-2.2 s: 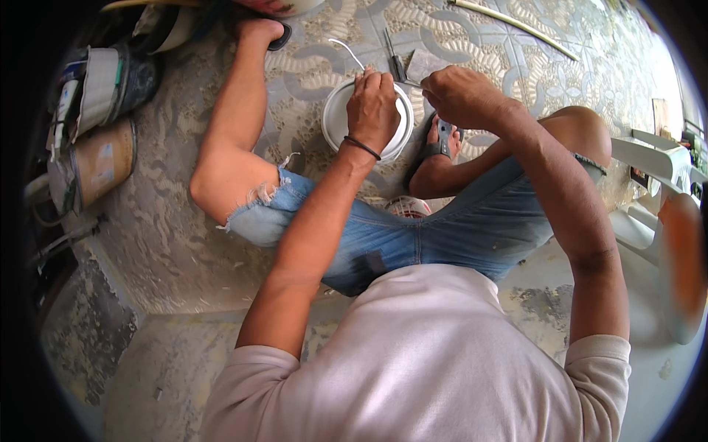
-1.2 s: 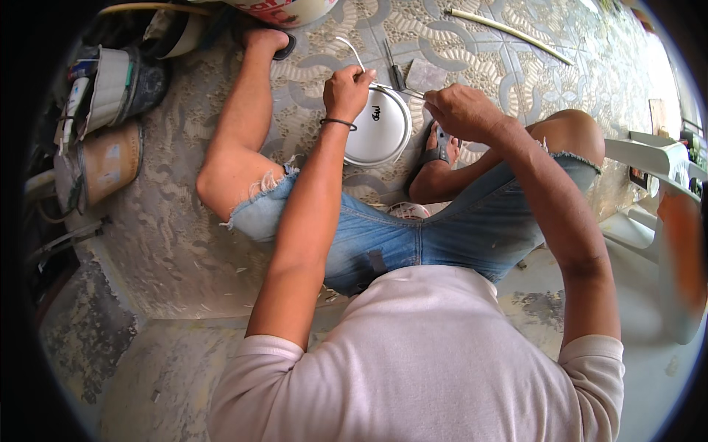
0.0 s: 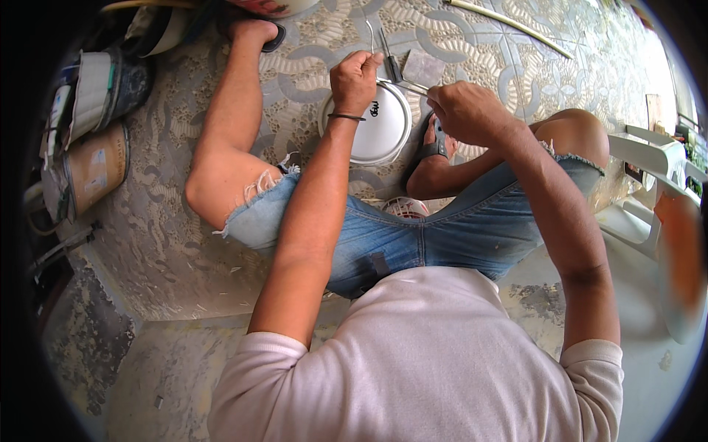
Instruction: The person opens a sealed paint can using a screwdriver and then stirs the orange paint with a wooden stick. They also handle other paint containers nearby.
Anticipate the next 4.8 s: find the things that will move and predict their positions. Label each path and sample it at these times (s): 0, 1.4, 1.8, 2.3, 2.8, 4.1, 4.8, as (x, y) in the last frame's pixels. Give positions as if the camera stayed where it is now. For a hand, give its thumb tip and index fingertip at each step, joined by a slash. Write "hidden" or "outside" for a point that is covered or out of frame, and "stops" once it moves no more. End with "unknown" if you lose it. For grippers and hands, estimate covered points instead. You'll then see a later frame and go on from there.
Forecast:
metal knife: (418, 90) (414, 76) (410, 82) (404, 89) (398, 96) (416, 80) (406, 91)
white plastic seal strip: (372, 39) (356, 46) (352, 38) (351, 41) hidden hidden (391, 51)
left hand: (383, 54)/(375, 60) (363, 54)/(355, 53) (391, 62)/(391, 55) (393, 64)/(393, 57) (359, 72)/(350, 66) (388, 96)/(392, 72) (380, 63)/(372, 65)
right hand: (436, 104)/(442, 108) (432, 77)/(443, 80) (381, 62)/(398, 44) (361, 31)/(398, 26) (424, 134)/(426, 121) (445, 89)/(440, 87) (431, 124)/(428, 107)

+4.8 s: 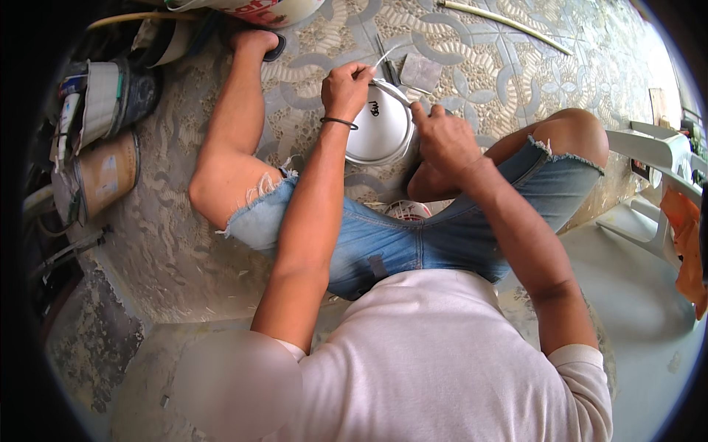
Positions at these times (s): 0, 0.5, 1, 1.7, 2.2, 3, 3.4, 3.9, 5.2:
metal knife: (399, 95) (411, 84) (412, 87) (394, 83) (400, 67) (392, 83) (387, 91) (401, 82) (401, 92)
white plastic seal strip: (384, 56) (370, 53) (372, 52) (357, 40) (359, 51) (359, 52) (359, 52) (361, 47) (361, 57)
left hand: (374, 69)/(367, 71) (374, 66)/(367, 73) (377, 66)/(369, 72) (371, 61)/(365, 68) (364, 62)/(360, 66) (382, 54)/(378, 48) (358, 66)/(353, 72) (361, 59)/(359, 64) (360, 69)/(348, 68)
right hand: (425, 127)/(422, 111) (441, 92)/(436, 90) (437, 96)/(437, 92) (419, 116)/(419, 108) (430, 62)/(428, 62) (308, 7)/(361, 4) (411, 126)/(410, 119) (425, 93)/(431, 93) (431, 122)/(427, 100)

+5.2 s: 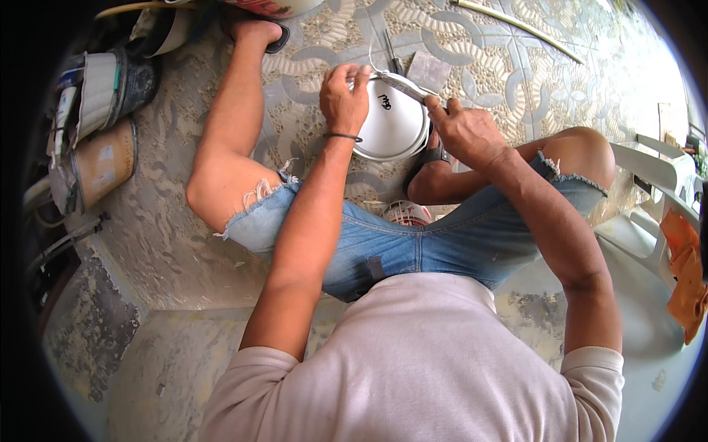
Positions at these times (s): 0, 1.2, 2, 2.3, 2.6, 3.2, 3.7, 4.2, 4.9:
metal knife: (410, 92) (410, 67) (397, 58) (403, 57) (431, 74) (412, 74) (415, 78) (428, 88) (441, 95)
white plastic seal strip: (371, 53) (373, 45) (411, 43) stops
left hand: (368, 65)/(356, 63) (364, 46)/(359, 40) (390, 57)/(389, 52) (396, 58)/(396, 52) (343, 64)/(339, 75) (375, 72)/(367, 54) (388, 80)/(411, 63) (390, 75)/(399, 62) (419, 109)/(435, 86)
right hand: (439, 125)/(437, 102) (428, 58)/(438, 58) (417, 41)/(428, 33) (421, 43)/(440, 38) (464, 80)/(460, 76) (454, 92)/(423, 70) (455, 102)/(435, 83) (465, 130)/(443, 91) (469, 134)/(450, 96)

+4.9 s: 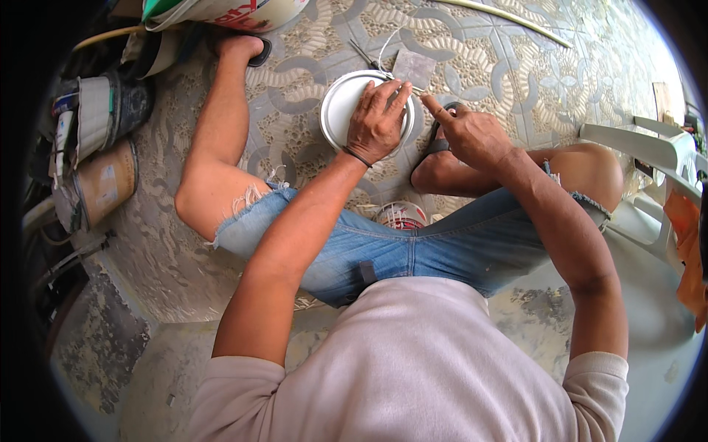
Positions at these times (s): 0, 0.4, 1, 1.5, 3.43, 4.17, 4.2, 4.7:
metal knife: (418, 94) (415, 88) (421, 94) (419, 95) (404, 96) (403, 84) (402, 89) (406, 84)
white plastic seal strip: (387, 43) (387, 43) (387, 43) (387, 43) (391, 49) (391, 61) (390, 61) (386, 52)
left hand: (398, 110)/(410, 85) (402, 108)/(404, 81) (404, 112)/(413, 86) (404, 116)/(414, 89) (373, 69)/(366, 63) (385, 65)/(380, 67) (386, 66)/(381, 69) (387, 61)/(383, 61)
right hand: (451, 130)/(427, 94) (451, 121)/(422, 87) (457, 131)/(429, 94) (457, 137)/(428, 94) (433, 127)/(415, 106) (440, 120)/(419, 101) (442, 127)/(422, 106) (445, 111)/(422, 82)

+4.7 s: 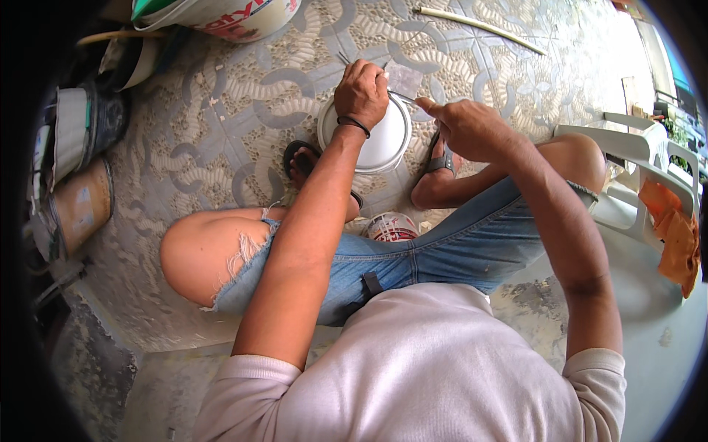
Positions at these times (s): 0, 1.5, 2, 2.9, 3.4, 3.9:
white plastic seal strip: (385, 66) (393, 73) (389, 71) (388, 83) (394, 84) (393, 75)
right hand: (445, 126)/(422, 97) (442, 169)/(423, 118) (450, 113)/(423, 99) (429, 148)/(416, 113) (436, 154)/(415, 112) (448, 126)/(427, 105)

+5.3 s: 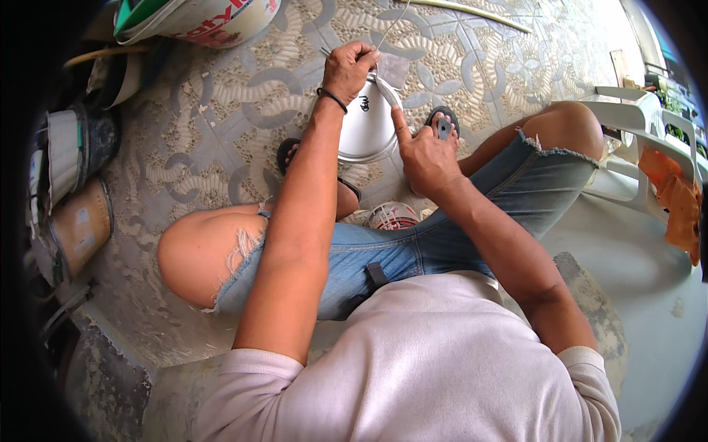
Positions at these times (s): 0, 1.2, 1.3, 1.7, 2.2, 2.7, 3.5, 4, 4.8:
metal knife: (391, 98) (392, 96) (390, 97) (406, 110) (414, 85) (407, 99) (392, 91) (398, 99) (403, 86)
white plastic seal strip: (385, 36) (372, 40) (364, 38) (369, 42) (386, 43) (391, 57) (390, 60) (392, 56) (405, 57)
left hand: (378, 53)/(377, 58) (371, 52)/(368, 54) (358, 54)/(357, 57) (364, 54)/(363, 59) (370, 70)/(365, 71) (376, 67)/(374, 68) (379, 67)/(377, 65) (386, 61)/(383, 62) (395, 66)/(391, 65)
right hand: (416, 152)/(396, 107) (423, 165)/(405, 108) (422, 161)/(403, 107) (426, 143)/(415, 109) (438, 124)/(430, 95) (436, 129)/(424, 106) (428, 128)/(404, 97) (427, 138)/(414, 104) (434, 98)/(418, 90)

